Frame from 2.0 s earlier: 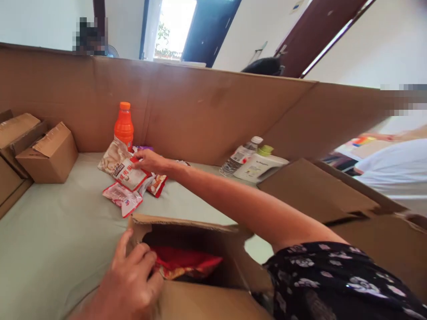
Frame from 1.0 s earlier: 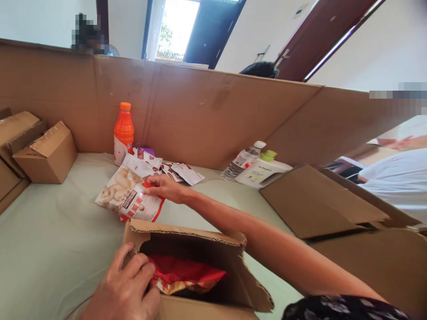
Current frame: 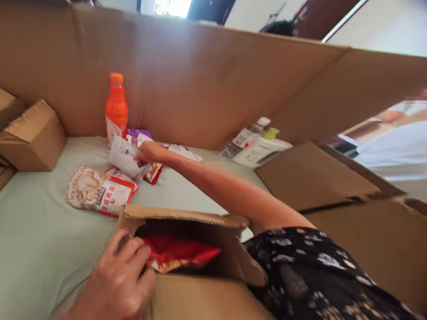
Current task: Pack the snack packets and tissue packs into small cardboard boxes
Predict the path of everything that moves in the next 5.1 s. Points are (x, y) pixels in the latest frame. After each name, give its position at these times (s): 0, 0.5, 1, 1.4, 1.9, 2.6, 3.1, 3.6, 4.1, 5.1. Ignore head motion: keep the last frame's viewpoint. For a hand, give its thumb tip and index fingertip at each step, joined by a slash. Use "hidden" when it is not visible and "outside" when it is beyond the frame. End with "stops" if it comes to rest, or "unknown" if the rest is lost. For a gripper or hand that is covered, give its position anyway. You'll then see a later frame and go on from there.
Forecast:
small taped cardboard box: (190, 262) (198, 276) (194, 274) (193, 272) (194, 266) (194, 267) (194, 259) (191, 262) (188, 266) (196, 266)
white and brown Super Meal sachet: (127, 157) (412, 252) (166, 236) (163, 233) (176, 239) stops
white and brown Super Meal sachet: (133, 163) (133, 163) (133, 163) (133, 163) (133, 163) (126, 155) (412, 130) (200, 222) (168, 228) (162, 228)
left hand: (145, 270)/(153, 272) (140, 287)/(157, 286) (139, 285)/(156, 285) (135, 289)/(157, 285) (140, 293)/(155, 283) (149, 281)/(158, 266) (139, 285)/(153, 278) unknown
right hand: (134, 161)/(140, 159) (302, 241)/(280, 251) (208, 243)/(199, 246) (200, 245)/(192, 246) (207, 209)/(193, 216) (132, 158)/(135, 159) (304, 202)/(265, 214) (262, 235)/(225, 220) (222, 259)/(190, 237) (184, 237)/(161, 226)

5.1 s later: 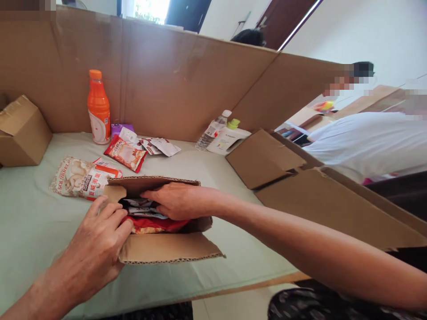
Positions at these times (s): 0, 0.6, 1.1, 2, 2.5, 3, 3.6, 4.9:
small taped cardboard box: (163, 224) (175, 219) (171, 207) (155, 203) (153, 202) (64, 283) outside hidden
Three Squirrels nut pouch: (84, 180) (84, 180) (84, 180) (84, 180) (84, 180) (84, 180) (84, 180) (136, 193)
white and brown Super Meal sachet: (140, 204) (153, 202) (153, 202) hidden hidden hidden hidden hidden
left hand: (117, 245)/(130, 235) (115, 238)/(125, 209) (119, 227)/(119, 205) (116, 219)/(128, 214) (122, 232)/(131, 211) outside/(36, 305) outside (138, 204)/(118, 192)
right hand: (156, 208)/(140, 203) (199, 197)/(178, 193) (193, 204)/(177, 201) (192, 232)/(172, 212) (190, 230)/(182, 201) unknown

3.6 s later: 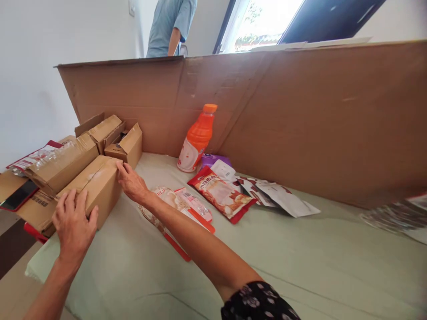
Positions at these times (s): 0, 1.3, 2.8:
small taped cardboard box: (92, 189) hidden (129, 177)
Three Squirrels nut pouch: (170, 220) (238, 246) (281, 243)
left hand: (93, 206)/(88, 193) (257, 274)/(210, 231) (312, 297)/(292, 269)
right hand: (121, 183)/(115, 166) (251, 238)/(242, 221) unknown

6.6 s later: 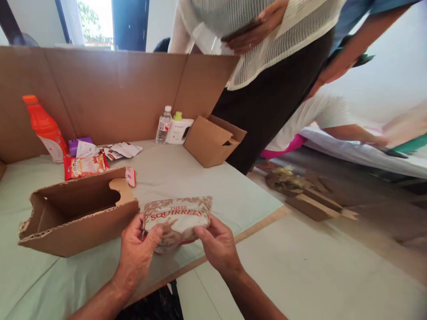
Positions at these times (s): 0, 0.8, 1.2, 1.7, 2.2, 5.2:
Three Squirrels nut pouch: (177, 222) (183, 232) (187, 246) (178, 247) (109, 190) (112, 230)
red snack packet: (86, 166) (86, 166) (86, 166) (86, 166) (86, 166) (87, 175)
left hand: (163, 222)/(162, 216) (163, 229)/(168, 217) (160, 249)/(169, 247) (146, 262)/(150, 233) (52, 249)/(64, 236) unknown
right hand: (192, 226)/(187, 220) (203, 231)/(199, 212) (210, 278)/(189, 238) (180, 247)/(174, 244) (110, 190)/(98, 192) (90, 173)/(90, 169)

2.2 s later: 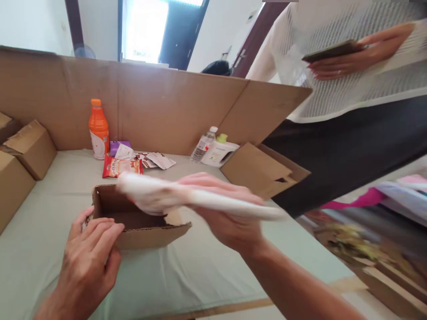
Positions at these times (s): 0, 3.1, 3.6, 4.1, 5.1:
Three Squirrels nut pouch: (193, 197) (151, 233) stops
red snack packet: (123, 167) (124, 172) (203, 145) (124, 203) (141, 219)
right hand: (189, 197)/(176, 196) (127, 171)/(127, 167) (195, 176)/(211, 187) (154, 214)/(152, 220) (168, 163)/(163, 166)

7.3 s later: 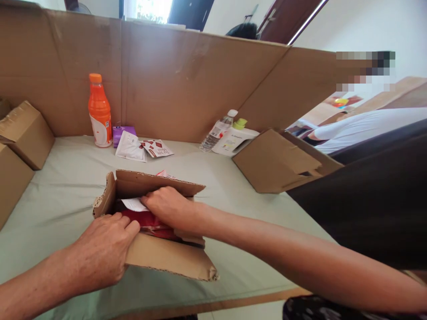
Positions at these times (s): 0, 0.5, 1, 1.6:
small cardboard box with notched flaps: (157, 227) (153, 225) (152, 211) (157, 214)
white and brown Super Meal sachet: (137, 205) (131, 204) (149, 199) (149, 199)
left hand: (119, 251)/(131, 242) (115, 252)/(131, 240) (102, 230)/(98, 202) (113, 214)/(105, 191)
right hand: (150, 211)/(147, 209) (146, 213)/(144, 209) (198, 222)/(186, 216) (214, 223)/(199, 192)

